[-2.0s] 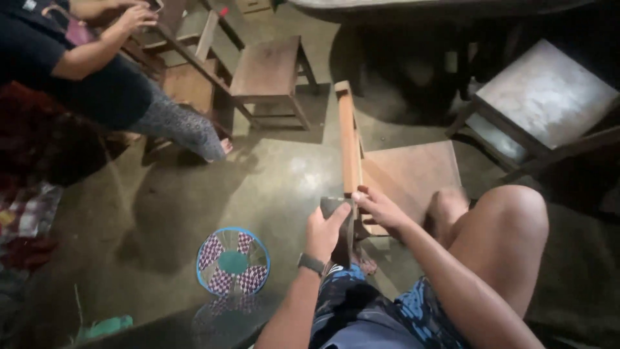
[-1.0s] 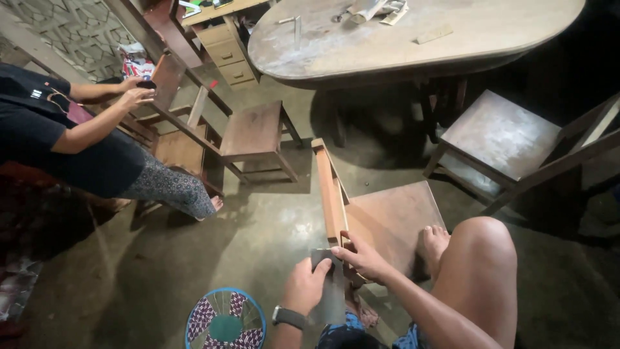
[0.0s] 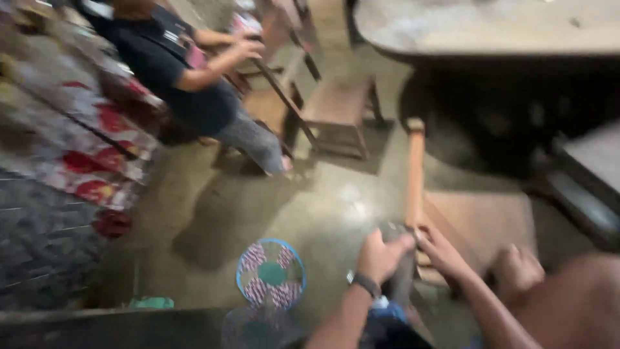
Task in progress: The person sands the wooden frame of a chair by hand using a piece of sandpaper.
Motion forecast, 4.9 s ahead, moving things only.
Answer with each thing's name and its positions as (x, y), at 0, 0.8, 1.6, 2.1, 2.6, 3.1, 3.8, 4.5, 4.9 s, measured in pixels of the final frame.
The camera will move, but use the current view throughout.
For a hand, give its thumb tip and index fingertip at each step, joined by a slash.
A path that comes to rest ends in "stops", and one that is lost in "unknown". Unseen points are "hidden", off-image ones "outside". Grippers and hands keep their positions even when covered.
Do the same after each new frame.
dark grey sandpaper sheet: (399, 260) (400, 248) (398, 251) (398, 247) (397, 252) (395, 248) (394, 253) stops

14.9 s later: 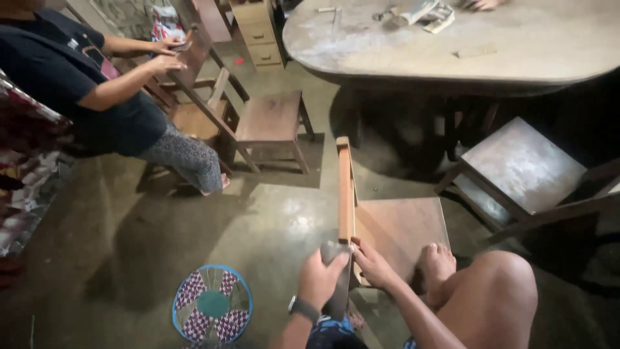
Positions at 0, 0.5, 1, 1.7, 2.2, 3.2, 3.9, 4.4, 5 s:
dark grey sandpaper sheet: (337, 274) (337, 278) (337, 271) (337, 281) (336, 274) (339, 269) (338, 269) (304, 285) (334, 270)
left hand: (345, 254)/(338, 258) (346, 258)/(338, 264) (347, 249)/(333, 263) (345, 259)/(334, 268) (345, 256)/(333, 267) (347, 251)/(335, 262) (350, 246)/(333, 249) (313, 260)/(305, 261) (346, 253)/(334, 259)

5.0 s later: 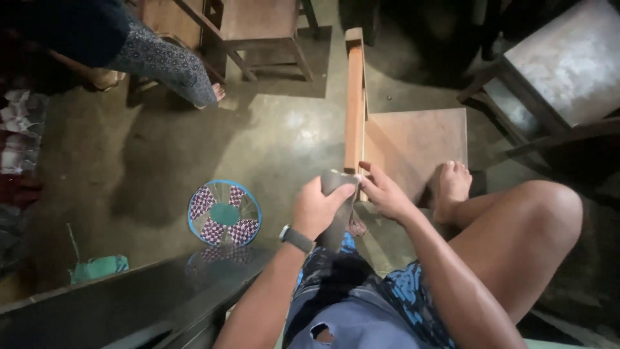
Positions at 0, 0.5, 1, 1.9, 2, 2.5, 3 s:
dark grey sandpaper sheet: (337, 206) (327, 215) (339, 204) (330, 211) (334, 199) (331, 205) (297, 221)
left hand: (352, 189)/(338, 193) (345, 192)/(330, 199) (356, 184)/(338, 189) (345, 190)/(330, 194) (347, 179)/(332, 184) (342, 182)/(332, 185) (295, 212)/(295, 208)

